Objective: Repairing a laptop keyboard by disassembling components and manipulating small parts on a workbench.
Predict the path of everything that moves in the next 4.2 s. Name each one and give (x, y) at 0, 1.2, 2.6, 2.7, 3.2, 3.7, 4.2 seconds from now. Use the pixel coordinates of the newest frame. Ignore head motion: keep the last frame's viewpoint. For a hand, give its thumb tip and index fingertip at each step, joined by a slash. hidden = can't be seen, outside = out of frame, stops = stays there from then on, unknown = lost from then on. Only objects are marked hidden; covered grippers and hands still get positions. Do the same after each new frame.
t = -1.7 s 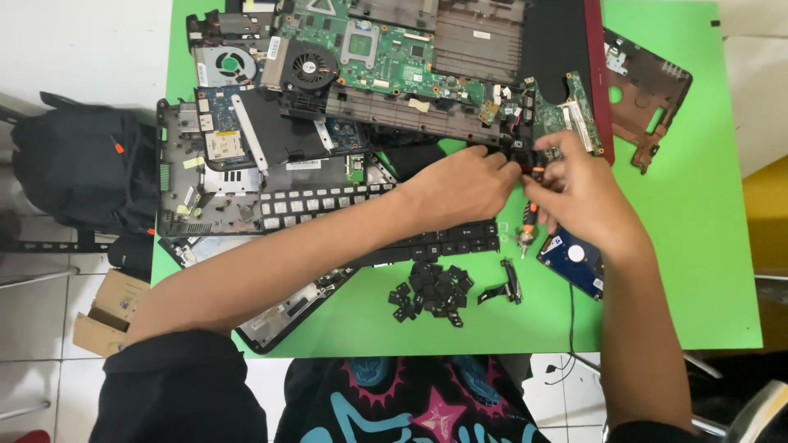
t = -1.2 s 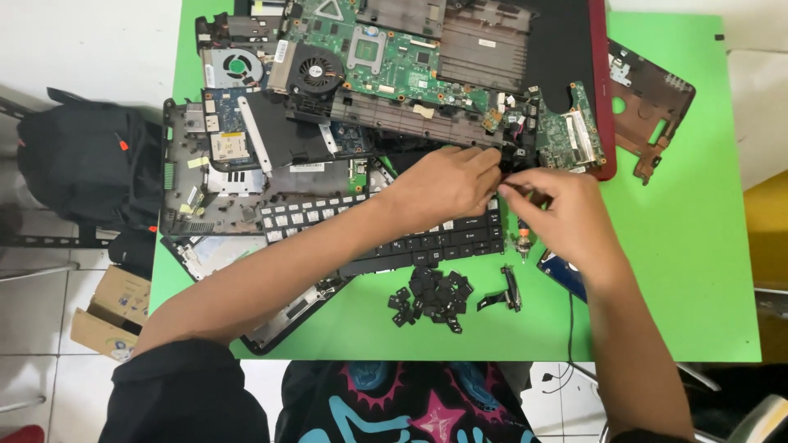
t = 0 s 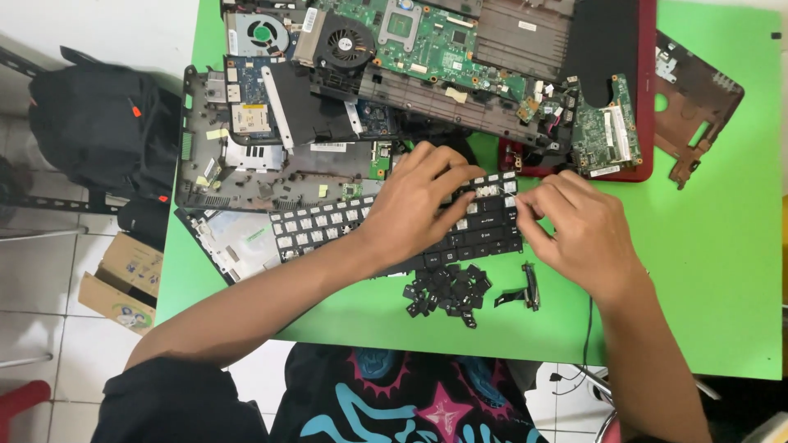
left hand: (472, 194)/(480, 176) (467, 186)/(484, 170) (479, 175)/(497, 164) (479, 175)/(497, 165) (480, 173)/(496, 165) (497, 176)/(497, 175) (505, 166)/(494, 161)
right hand: (523, 201)/(528, 209) (526, 181)/(522, 182) (535, 179)/(534, 179) (538, 178)/(535, 181) (534, 172)/(533, 175) (535, 171)/(534, 169) (532, 167)/(532, 163)

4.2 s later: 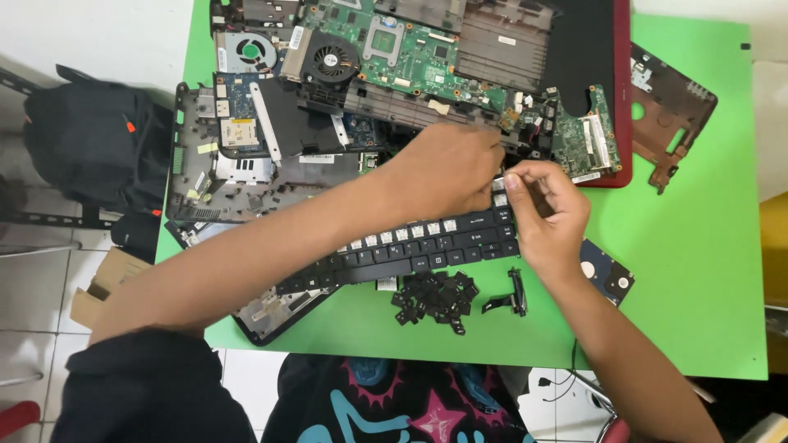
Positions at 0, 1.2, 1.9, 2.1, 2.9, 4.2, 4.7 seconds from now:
black laptop keyboard with missing keys: (388, 239) (385, 239) (387, 241) (387, 242) (381, 247) (374, 259) (377, 264)
left hand: (485, 175)/(474, 171) (491, 181)/(490, 177) (470, 183)/(482, 180) (471, 186)/(479, 183) (445, 206)/(441, 202) (446, 216)/(430, 205) (445, 227)/(429, 217)
right hand: (510, 176)/(510, 172) (504, 184)/(515, 149) (492, 191)/(493, 178) (488, 187)/(486, 179) (474, 212)/(471, 197) (467, 222)/(467, 220) (466, 221)/(459, 216)

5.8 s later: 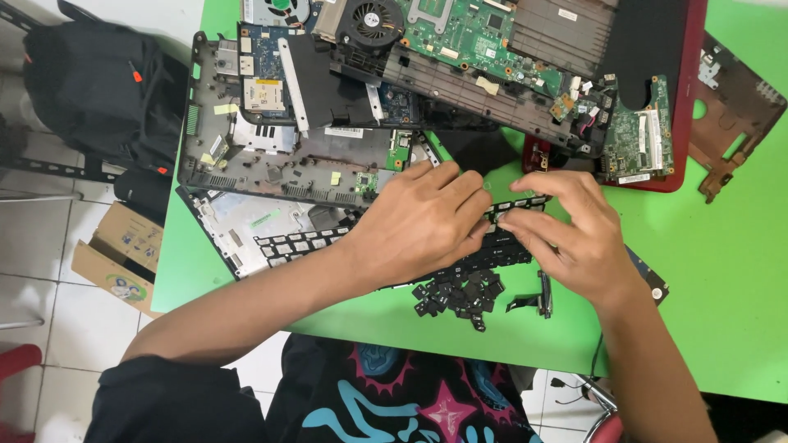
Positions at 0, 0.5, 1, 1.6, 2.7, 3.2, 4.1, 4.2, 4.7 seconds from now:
right hand: (509, 220)/(509, 220) (503, 220)/(507, 215) (509, 219)/(513, 209) (508, 216)/(507, 218) (512, 209)/(505, 215) (505, 223)/(544, 162) (507, 218)/(511, 205) (503, 219)/(510, 209) (512, 212)/(510, 212)

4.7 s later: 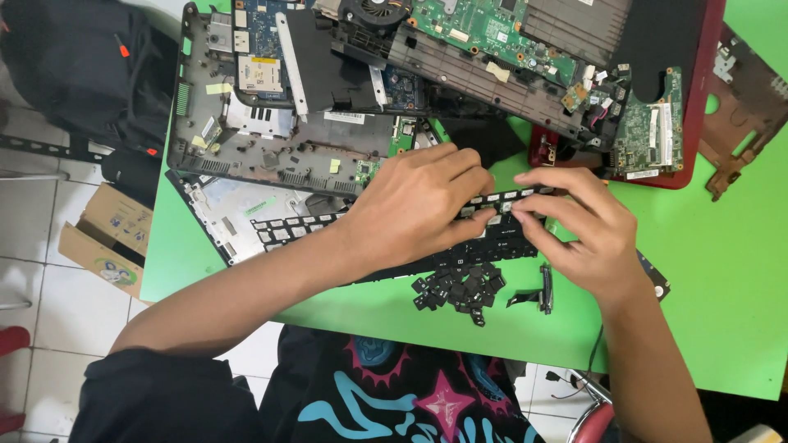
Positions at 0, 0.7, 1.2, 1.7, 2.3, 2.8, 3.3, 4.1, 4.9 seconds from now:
left hand: (495, 211)/(478, 191) (493, 209)/(479, 190) (491, 211)/(476, 190) (476, 206)/(461, 195) (476, 200)/(462, 187) (474, 201)/(461, 186) (485, 193)/(486, 196) (490, 194)/(489, 205) (499, 201)/(496, 197)
right hand: (519, 206)/(517, 206) (514, 208)/(522, 198) (511, 210)/(518, 188) (509, 210)/(498, 210) (497, 195)/(506, 192) (503, 194)/(507, 196) (536, 183)/(527, 173) (537, 183)/(529, 177) (519, 208)/(531, 205)

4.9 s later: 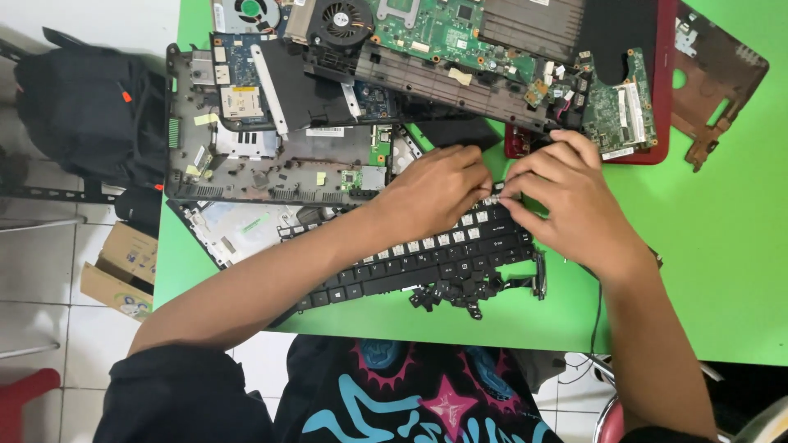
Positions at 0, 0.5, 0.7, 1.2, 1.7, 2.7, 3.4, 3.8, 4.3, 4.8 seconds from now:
left hand: (483, 193)/(480, 190) (485, 198)/(472, 193) (483, 199)/(472, 193) (493, 194)/(488, 200) (488, 198)/(495, 192) (486, 202)/(484, 193) (483, 200)/(481, 192) (488, 199)/(487, 196) (467, 189)/(485, 187) (487, 204)/(501, 182)
right hand: (501, 198)/(512, 193) (502, 203)/(518, 199) (503, 197)/(512, 193) (505, 197)/(515, 187) (525, 185)/(522, 182) (509, 204)/(510, 195) (504, 197)/(511, 193) (505, 194)/(513, 190) (502, 197)/(505, 192) (504, 213)/(502, 187)

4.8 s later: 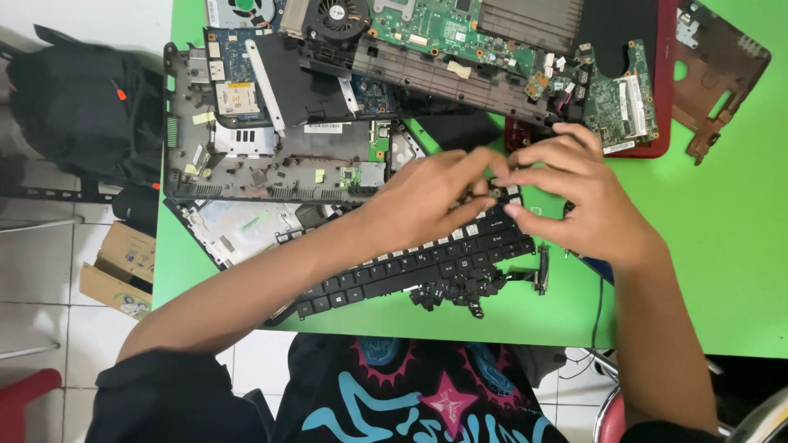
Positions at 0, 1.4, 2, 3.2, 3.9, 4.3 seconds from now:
left hand: (488, 201)/(501, 178) (470, 197)/(478, 185) (482, 187)/(481, 183) (472, 227)/(484, 210) (489, 203)/(488, 182) (490, 204)/(490, 183)
right hand: (505, 210)/(502, 183) (519, 231)/(524, 222) (522, 227)/(527, 221) (525, 208)/(522, 180) (524, 221)/(524, 208) (524, 221)/(525, 213)

